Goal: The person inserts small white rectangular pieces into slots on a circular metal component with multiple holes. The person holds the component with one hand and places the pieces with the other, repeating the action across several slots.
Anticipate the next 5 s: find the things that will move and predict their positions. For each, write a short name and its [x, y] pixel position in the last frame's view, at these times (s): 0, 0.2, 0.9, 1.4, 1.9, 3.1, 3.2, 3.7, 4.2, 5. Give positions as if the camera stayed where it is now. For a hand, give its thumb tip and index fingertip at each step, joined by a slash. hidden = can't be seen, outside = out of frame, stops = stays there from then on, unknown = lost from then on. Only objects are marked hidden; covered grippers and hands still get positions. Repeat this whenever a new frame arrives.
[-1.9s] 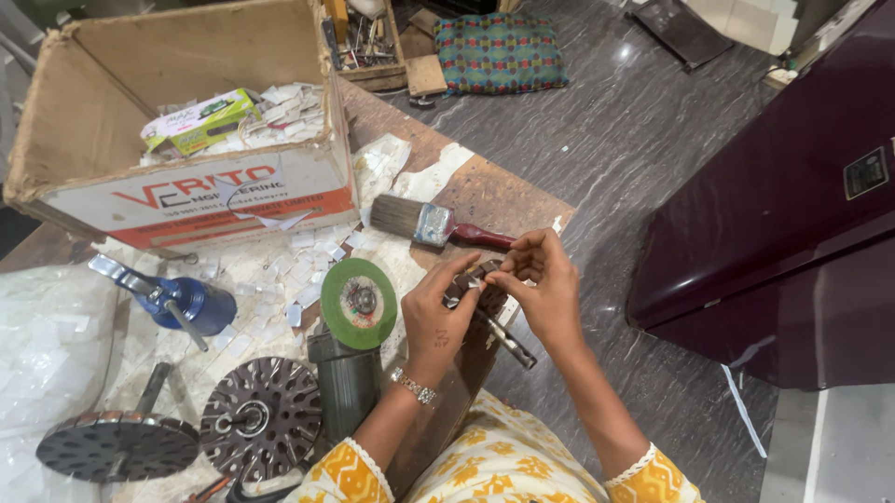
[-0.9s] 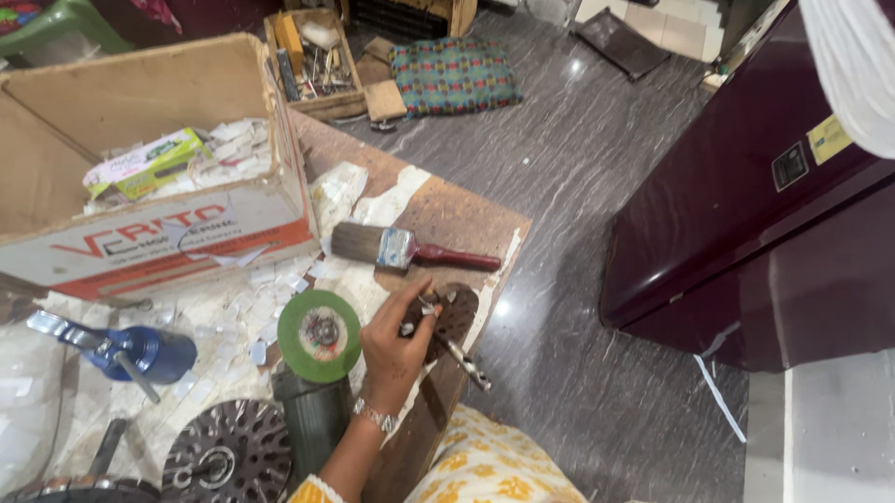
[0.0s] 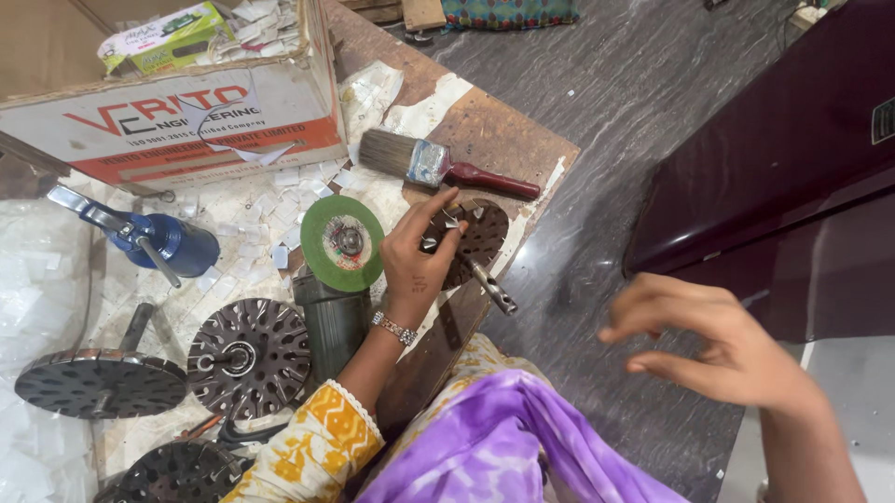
slotted metal disc with shaft: [468, 238] [472, 239] [468, 236] [476, 245] [494, 250] [500, 255] [501, 255] [500, 251] [482, 244] [475, 240]
small white rectangular piece: hidden hidden hidden hidden hidden hidden hidden [464, 148] [519, 212] [521, 227]
left hand: [461, 226]/[451, 191] [466, 227]/[455, 189] [473, 242]/[467, 201] [480, 251]/[470, 227] [498, 248]/[487, 226] [517, 259]/[500, 240] [516, 259]/[500, 238] [504, 249]/[490, 228] [479, 239]/[468, 221] [469, 233]/[459, 214]
right hand: [616, 365]/[601, 333] [559, 295]/[553, 274] [483, 236]/[489, 208] [494, 249]/[490, 223] [487, 188]/[482, 186] [379, 204]/[366, 195] [384, 196]/[371, 191] [476, 155]/[460, 139] [520, 222]/[517, 198] [515, 235]/[516, 213]

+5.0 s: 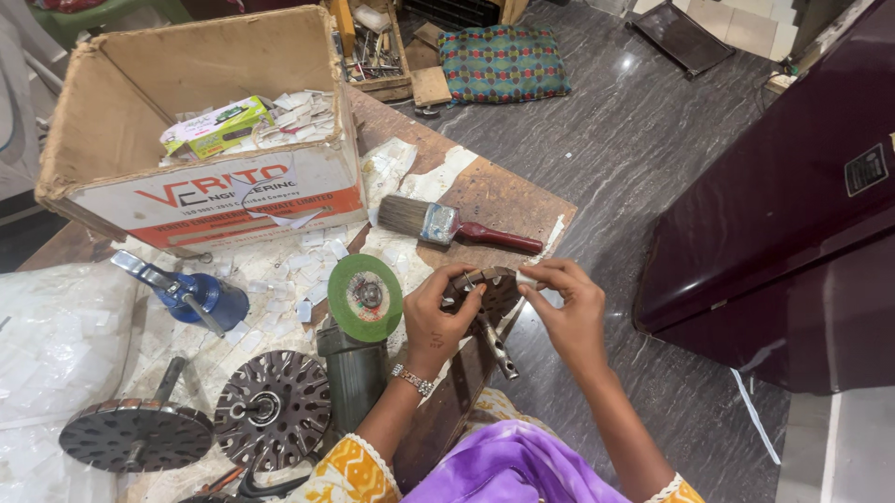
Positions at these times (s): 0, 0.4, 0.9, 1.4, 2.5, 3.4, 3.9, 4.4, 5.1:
slotted metal disc with shaft: [484, 293] [482, 295] [476, 294] [464, 282] stops
small white rectangular piece: [527, 279] [523, 282] [513, 285] [507, 271] [495, 270] stops
left hand: [478, 286]/[468, 269] [474, 289]/[464, 272] [472, 289]/[462, 272] [457, 278]/[443, 266] stops
right hand: [522, 288]/[522, 266] [521, 290]/[520, 271] [506, 299]/[507, 287] [498, 282]/[511, 263] [488, 277]/[494, 263] [496, 277]/[499, 268] [499, 269]/[499, 264] [495, 266]/[498, 264] [490, 280]/[498, 263]

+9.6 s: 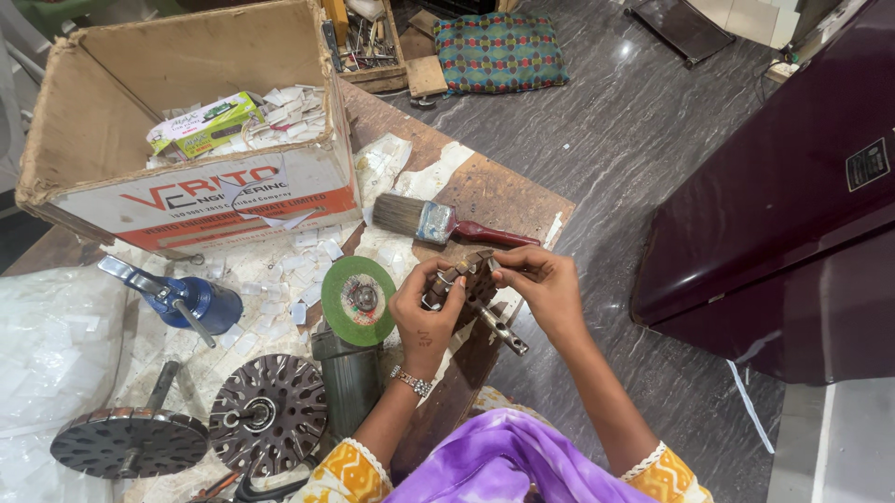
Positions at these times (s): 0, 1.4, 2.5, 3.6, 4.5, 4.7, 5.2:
slotted metal disc with shaft: [464, 286] [467, 282] [471, 283] [475, 281] [478, 282] [487, 285] [486, 287]
left hand: [459, 279]/[446, 266] [460, 277]/[447, 264] [464, 279]/[451, 264] [469, 279]/[458, 263] [427, 251]/[457, 244] [442, 253]/[468, 246] [464, 269]/[458, 260]
right hand: [497, 275]/[495, 256] [496, 270]/[494, 246] [500, 271]/[498, 252] [500, 272]/[491, 238] [498, 257]/[498, 243] [508, 259]/[508, 245] [502, 264]/[506, 246]

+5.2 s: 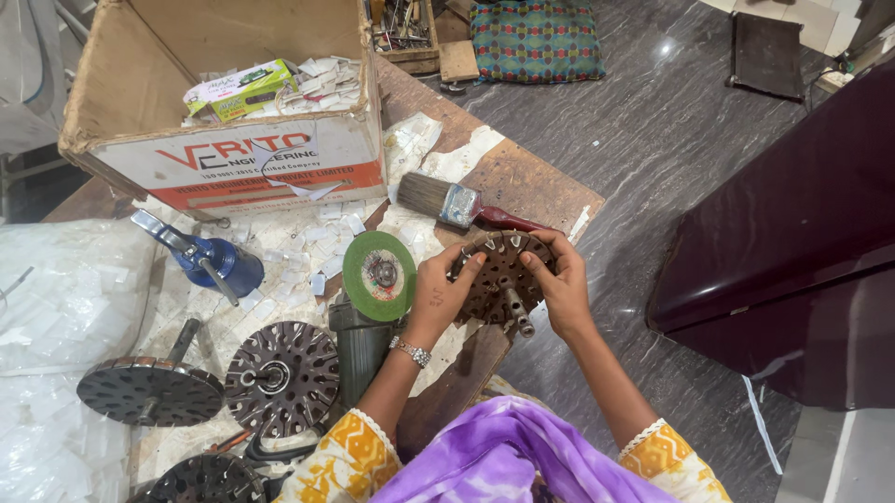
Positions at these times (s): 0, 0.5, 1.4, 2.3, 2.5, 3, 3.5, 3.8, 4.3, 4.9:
slotted metal disc with shaft: [503, 277] [505, 277] [504, 279] [523, 281] [525, 287] [526, 284] [515, 276] [512, 275] stops
small white rectangular piece: hidden hidden hidden hidden hidden hidden [527, 221] [531, 245] [528, 259] [527, 263]
left hand: [483, 256]/[478, 247] [490, 264]/[476, 266] [458, 238]/[500, 250] [525, 272]/[504, 268] [531, 277]/[511, 270] [530, 275]/[513, 267] [515, 268]/[493, 264] stops
right hand: [522, 255]/[527, 238] [525, 253]/[529, 234] [521, 254]/[512, 230] [446, 232]/[425, 220] [439, 241]/[404, 235] [432, 233]/[424, 226] [529, 227]/[523, 203] [535, 257]/[530, 229] [526, 273]/[526, 237] [529, 274]/[531, 248]

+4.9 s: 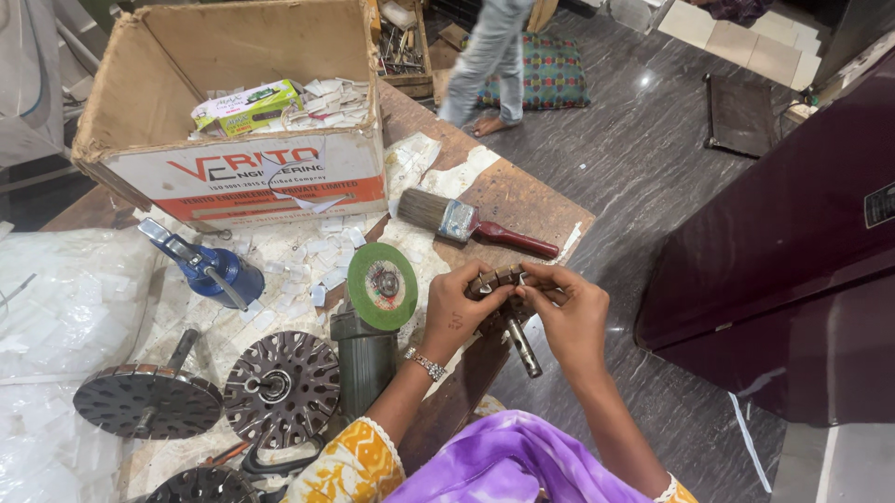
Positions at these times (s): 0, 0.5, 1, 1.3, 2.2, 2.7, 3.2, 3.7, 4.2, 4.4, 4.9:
small white rectangular piece: [522, 278] [529, 279] [524, 285] [534, 298] [531, 283] [517, 276] [523, 266] [509, 273] [526, 279] [530, 285] [518, 288]
right hand: [523, 288]/[525, 263] [537, 287]/[537, 273] [526, 285]/[531, 273] [534, 283]/[529, 274] [527, 295]/[532, 266] [517, 279]/[518, 268] [520, 276]/[522, 255] [517, 277]/[520, 271] [521, 273]/[544, 271] [520, 275]/[549, 285] [521, 282]/[548, 296]

